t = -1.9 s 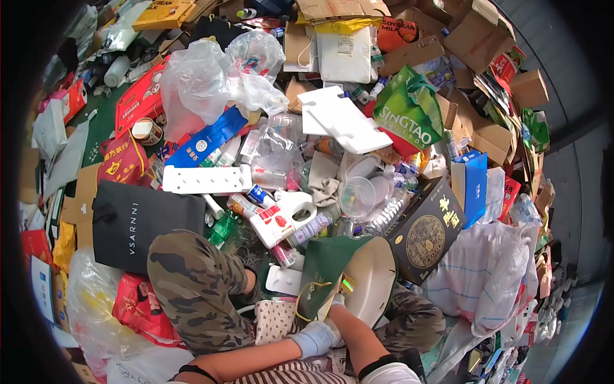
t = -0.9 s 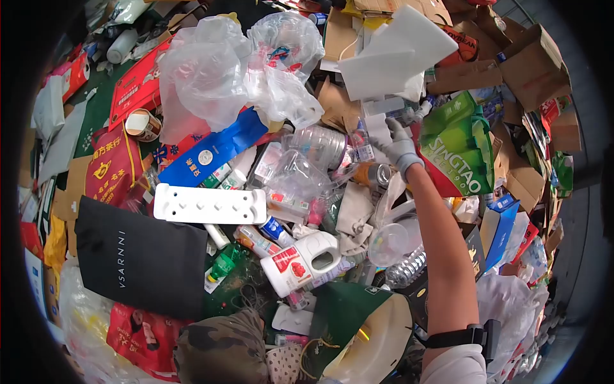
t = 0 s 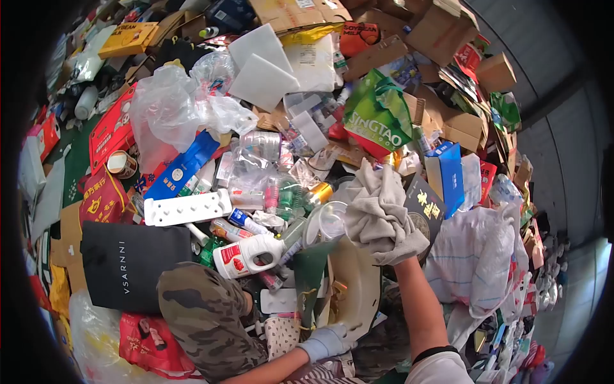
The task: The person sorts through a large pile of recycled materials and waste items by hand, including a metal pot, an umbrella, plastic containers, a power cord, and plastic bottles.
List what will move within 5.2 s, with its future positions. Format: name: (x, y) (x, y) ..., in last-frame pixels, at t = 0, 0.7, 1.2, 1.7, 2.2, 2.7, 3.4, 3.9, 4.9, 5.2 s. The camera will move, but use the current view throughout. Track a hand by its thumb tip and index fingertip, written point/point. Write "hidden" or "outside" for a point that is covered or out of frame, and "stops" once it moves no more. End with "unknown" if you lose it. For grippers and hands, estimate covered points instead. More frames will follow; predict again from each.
grey cloth rag: (380, 213) (342, 321) hidden hidden hidden hidden hidden hidden hidden hidden
white plastic jug with red label: (248, 256) (248, 256) (248, 256) (248, 256) (254, 255) (228, 258) (219, 272) hidden hidden (242, 282)
printed paper leaflet: (331, 158) (331, 158) (331, 158) (331, 158) (331, 158) (331, 158) (384, 152) (512, 64) (360, 313) (330, 313)
black charger with power cord: hidden hidden hidden hidden hidden hidden (327, 166) (345, 213) (254, 288) (252, 286)
left hand: (355, 343)/(360, 324) (317, 288)/(308, 268) (283, 232)/(281, 219) (179, 226)/(184, 218) (238, 250)/(236, 241) (269, 236)/(265, 230) (264, 248)/(261, 238) (335, 215)/(323, 163) (211, 241)/(234, 240) (186, 255)/(219, 252)
right hand: (374, 240)/(384, 214) (350, 359)/(360, 345) unknown

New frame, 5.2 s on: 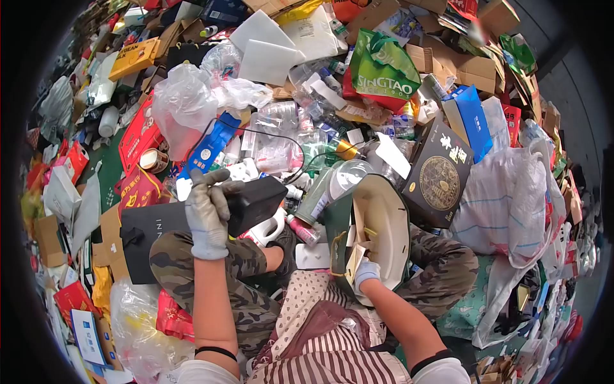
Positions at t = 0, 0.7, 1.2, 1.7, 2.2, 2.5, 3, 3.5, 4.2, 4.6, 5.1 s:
printed paper leaflet: (359, 261) (373, 272) stops
black charger with power cord: (253, 204) (213, 306) (290, 265) (274, 266) (299, 275) (301, 273) (302, 273) (301, 268) stops
left hand: (194, 175)/(224, 175) (110, 321)/(113, 310) (271, 236)/(289, 231) (273, 268)/(290, 282) (329, 340)/(333, 349) (337, 339)/(335, 345) (337, 339)/(337, 346) (306, 289)/(306, 273) (314, 298)/(314, 280) (310, 295)/(309, 283) (292, 281)/(302, 280)
right hand: (357, 274)/(358, 264) (296, 220)/(295, 222) (313, 280)/(307, 263) (336, 267)/(323, 264) (345, 233)/(334, 221) (347, 260)/(337, 239) (355, 257)/(340, 240) (329, 276)/(317, 277) (318, 292)/(308, 281) (316, 293)/(308, 283) (315, 295)/(308, 290)

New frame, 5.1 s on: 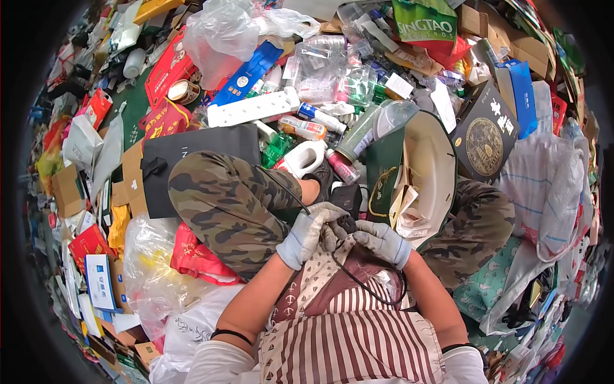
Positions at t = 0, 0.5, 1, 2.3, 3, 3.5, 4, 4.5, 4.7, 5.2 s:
black charger with power cord: (344, 202) (346, 200) (347, 200) (368, 215) (336, 188) (353, 190) stops
left hand: (335, 214)/(345, 215) (335, 219)/(346, 215) (336, 223)/(343, 214) (335, 211)/(336, 219) (344, 204)/(349, 185) (357, 223)/(364, 204) (352, 217)/(368, 204) (350, 222)/(364, 208) (344, 221)/(359, 204) (348, 216)/(358, 200)
right hand: (356, 236)/(347, 230) (357, 232)/(350, 217) (376, 225)/(365, 209) (464, 120)/(449, 113) (342, 207)/(335, 205) (357, 223)/(348, 208) (372, 229)/(370, 207) (375, 219)/(368, 215) (378, 213)/(366, 211) (369, 223)/(362, 209)

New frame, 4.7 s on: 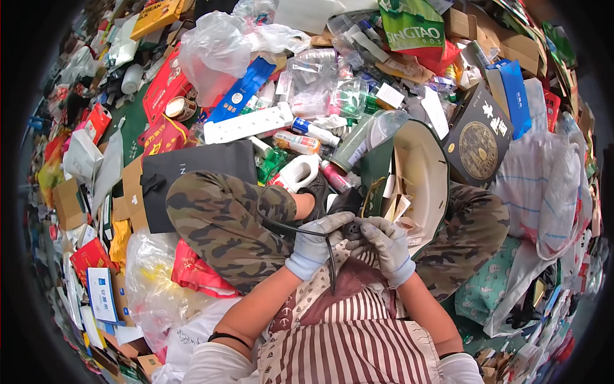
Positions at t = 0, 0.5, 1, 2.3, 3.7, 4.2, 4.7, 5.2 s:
black charger with power cord: (345, 204) (345, 204) (344, 205) (373, 220) (531, 196) (456, 119) (327, 39) (289, 56)
left hand: (336, 233)/(349, 216) (339, 228)/(348, 212) (339, 228)/(346, 214) (171, 97)/(197, 96) (478, 257)/(498, 201) (453, 170)/(446, 122) (297, 51)/(290, 46) (239, 41)/(253, 34)
right hand: (367, 224)/(356, 222) (359, 234)/(353, 221) (356, 233)/(350, 221) (408, 175)/(403, 185) (567, 174)/(566, 169) outside (363, 4)/(366, 3) (295, 41)/(279, 21)

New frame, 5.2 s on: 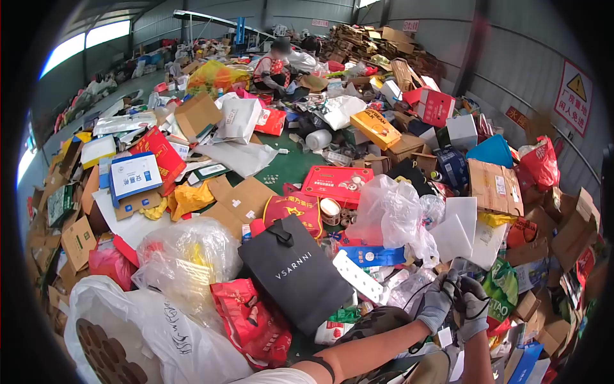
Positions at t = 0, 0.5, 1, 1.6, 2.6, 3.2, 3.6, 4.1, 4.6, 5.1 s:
black charger with power cord: (455, 300) (456, 284) (396, 253) (418, 187) (419, 305) outside hidden hidden hidden hidden
left hand: (451, 275)/(456, 277) (444, 268)/(461, 268) (385, 170)/(388, 175) (440, 192)/(443, 191) (447, 285)/(450, 289) (472, 312)/(470, 317) (501, 353)/(498, 355) (502, 367)/(497, 369) (429, 275)/(426, 279) (403, 303)/(400, 297)
right hand: (461, 293)/(465, 278) (464, 283)/(478, 249) (430, 328)/(441, 298) (464, 331)/(475, 304) (430, 294)/(428, 292) (405, 337)/(407, 334) unknown

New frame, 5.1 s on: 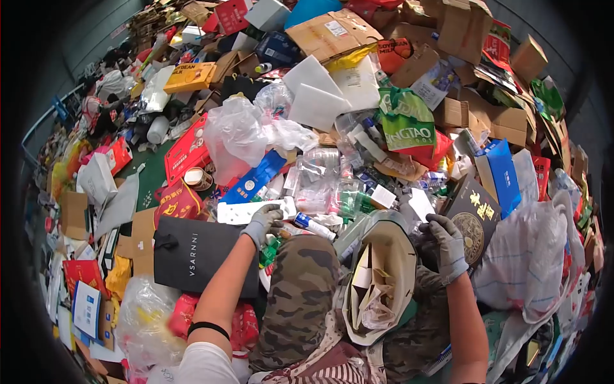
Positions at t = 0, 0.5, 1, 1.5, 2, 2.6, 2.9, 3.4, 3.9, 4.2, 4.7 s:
translucent plastic bag: (235, 134) (235, 134) (219, 146) (303, 180) (380, 151) hidden hidden hidden hidden hidden hidden
white plastic bag with red and blue print: (282, 117) (282, 117) (282, 117) (282, 117) (282, 117) (404, 174) (425, 162) (428, 167) (452, 172) stops
flat blue and red paper bag: (253, 179) (253, 179) (253, 179) (253, 179) (253, 179) (253, 179) (253, 179) (249, 173) (219, 145) (185, 191) (201, 203)
long white molded tray: (248, 211) (248, 211) (248, 211) (248, 211) (248, 211) (248, 211) (248, 211) (248, 211) (248, 211) (248, 211) (290, 236)
left hand: (282, 212)/(279, 206) (313, 161)/(300, 158) (234, 156)/(224, 151) (317, 224)/(329, 215) (293, 146)/(283, 124) (372, 231)/(383, 213) (258, 173)/(239, 162) (244, 180)/(239, 181) (210, 161)/(210, 159) (175, 197)/(179, 206) (298, 248)/(283, 237)
right hand: (434, 223)/(430, 216) (374, 224)/(372, 228) (362, 216)/(362, 223) (336, 203)/(335, 209) (378, 181)/(381, 188) (359, 180)/(357, 184) (424, 165)/(409, 161) (358, 182)/(357, 186) (365, 190)/(366, 189) (353, 201)/(353, 195) (384, 225)/(391, 210)

